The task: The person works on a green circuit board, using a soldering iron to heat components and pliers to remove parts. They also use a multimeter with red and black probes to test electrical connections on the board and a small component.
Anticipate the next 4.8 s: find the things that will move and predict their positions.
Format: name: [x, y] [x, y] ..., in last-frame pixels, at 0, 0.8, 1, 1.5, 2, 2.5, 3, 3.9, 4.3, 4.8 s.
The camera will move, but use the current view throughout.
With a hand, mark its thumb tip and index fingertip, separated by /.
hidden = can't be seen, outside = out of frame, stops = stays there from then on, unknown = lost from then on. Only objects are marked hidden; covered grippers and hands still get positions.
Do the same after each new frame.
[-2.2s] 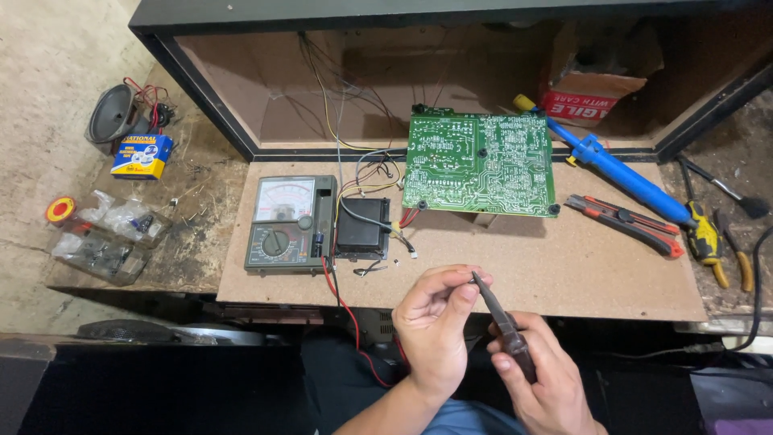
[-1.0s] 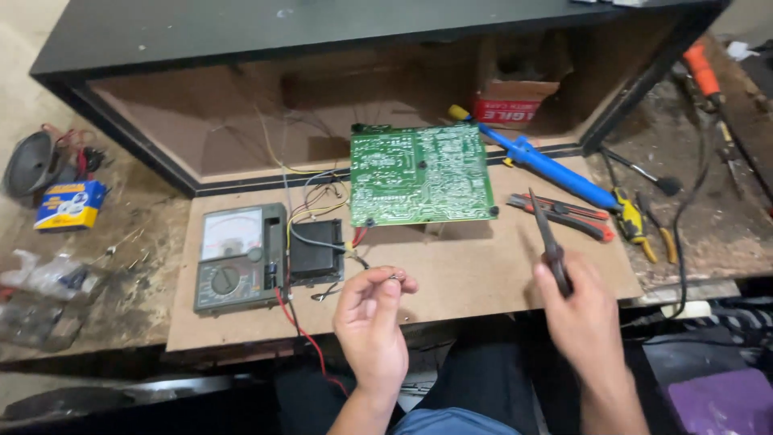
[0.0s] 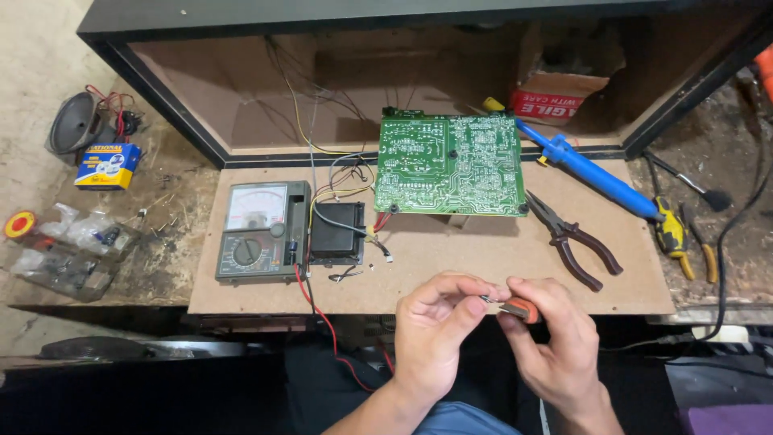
red and black utility knife: [524, 311] [514, 303] [510, 304] [501, 299] [500, 296] [503, 303] [474, 303] [485, 289] [478, 296] [493, 287]
small black electronic component: [486, 298] [478, 294] [476, 296] [469, 288] [467, 287] [458, 271] [456, 266] [452, 258] [454, 254] [441, 250]
left hand: [483, 301]/[484, 291] [477, 298]/[478, 288] [474, 298]/[476, 291] [467, 289]/[469, 285] [466, 288]/[468, 282] [456, 276]/[452, 270] [444, 268]/[444, 261] [446, 261]/[444, 255] [447, 258]/[444, 253] [440, 255]/[436, 250]
right hand: [505, 314]/[515, 285] [494, 308]/[503, 281] [490, 307]/[499, 285] [484, 298]/[494, 279] [482, 299]/[490, 274] [488, 308]/[496, 265] [456, 312]/[471, 267] [470, 298]/[484, 259] [463, 309]/[471, 263] [473, 299]/[489, 258]

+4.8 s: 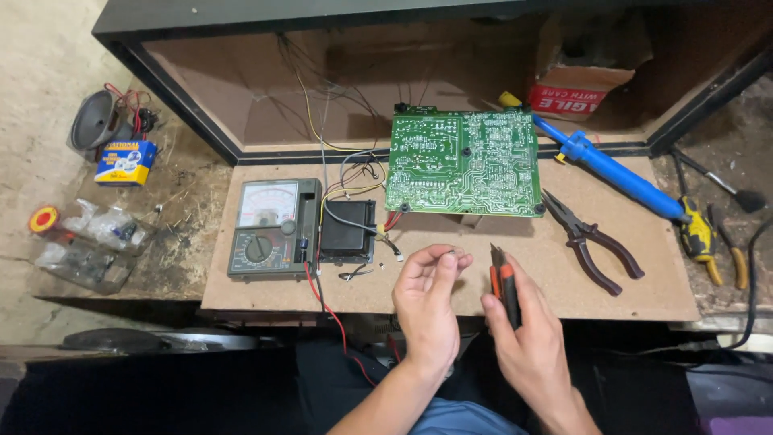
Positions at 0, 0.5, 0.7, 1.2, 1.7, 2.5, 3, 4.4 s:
long-nose pliers with brown handles: [583, 234] [583, 234] [583, 234] [583, 234] [583, 234] [583, 234] [583, 234] [521, 338]
red and black utility knife: [507, 290] [501, 290] [528, 284] [509, 299] [500, 290] [489, 290] [636, 215] [637, 226]
small black electronic component: [454, 251] [451, 250] [451, 247] [473, 254] [469, 256] [463, 257] hidden [464, 278]
left hand: [453, 256]/[449, 251] [448, 255]/[445, 249] [447, 253]/[445, 246] [467, 257]/[463, 255] [463, 259]/[464, 257] [456, 258]/[456, 257] [453, 261]/[449, 261] [463, 279]/[460, 267]
right hand: [487, 302]/[504, 260] [482, 300]/[498, 257] [510, 292]/[519, 261] [484, 308]/[494, 261] [483, 299]/[490, 258] [477, 300]/[485, 259] [616, 226]/[637, 192] [516, 356]/[508, 359]

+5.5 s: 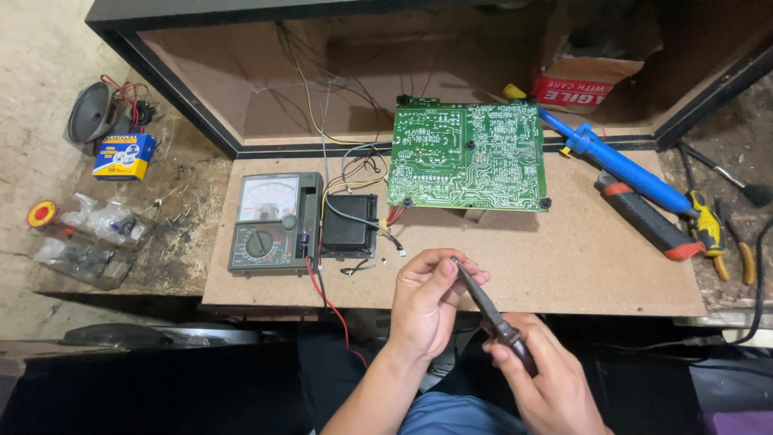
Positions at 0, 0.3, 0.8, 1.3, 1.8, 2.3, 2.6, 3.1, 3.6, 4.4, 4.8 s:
long-nose pliers with brown handles: [505, 331] [504, 326] [497, 324] [498, 323] [499, 323] [501, 323] [525, 318] [599, 233] [593, 223] [582, 216] [582, 216]
left hand: [454, 264]/[460, 257] [452, 264]/[461, 258] [452, 261]/[462, 258] [453, 258]/[463, 254] [451, 260]/[461, 256] [454, 260]/[464, 254] [447, 258]/[459, 252] [468, 266]/[468, 261] [462, 255]/[459, 250] [351, 340]/[311, 330] [358, 362]/[383, 367]
right hand: [497, 347]/[492, 337] [500, 345]/[485, 334] [508, 344]/[479, 348] [508, 337]/[483, 347] [508, 340]/[489, 344] [513, 340]/[488, 352] [531, 336]/[507, 337] [586, 256]/[605, 235] [585, 251]/[589, 225] [477, 360]/[473, 359] [396, 419]/[399, 394]

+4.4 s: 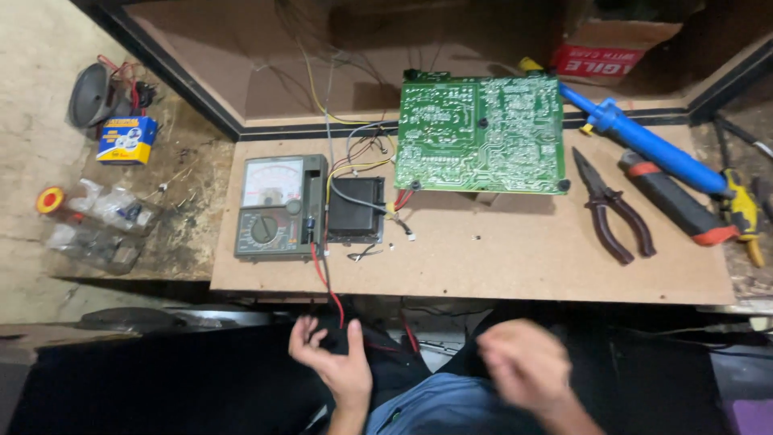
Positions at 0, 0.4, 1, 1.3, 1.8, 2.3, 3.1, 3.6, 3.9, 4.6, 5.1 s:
red multimeter probe: hidden [396, 344] [564, 318] [469, 318] [316, 323] [420, 266] [441, 255] stops
black multimeter probe: hidden hidden [590, 380] [530, 357] [493, 252] [510, 267] [503, 250] stops
left hand: [361, 325]/[321, 316] [367, 349]/[393, 354] [397, 312]/[373, 283] [452, 320]/[464, 315] [329, 317]/[353, 271] [440, 258]/[443, 241] [460, 247]/[462, 232] stops
right hand: [490, 350]/[486, 347] [407, 403]/[409, 378] [566, 355]/[550, 329] [463, 366]/[516, 319] [476, 233]/[488, 226] [488, 236]/[478, 226] [482, 243]/[480, 238] stops

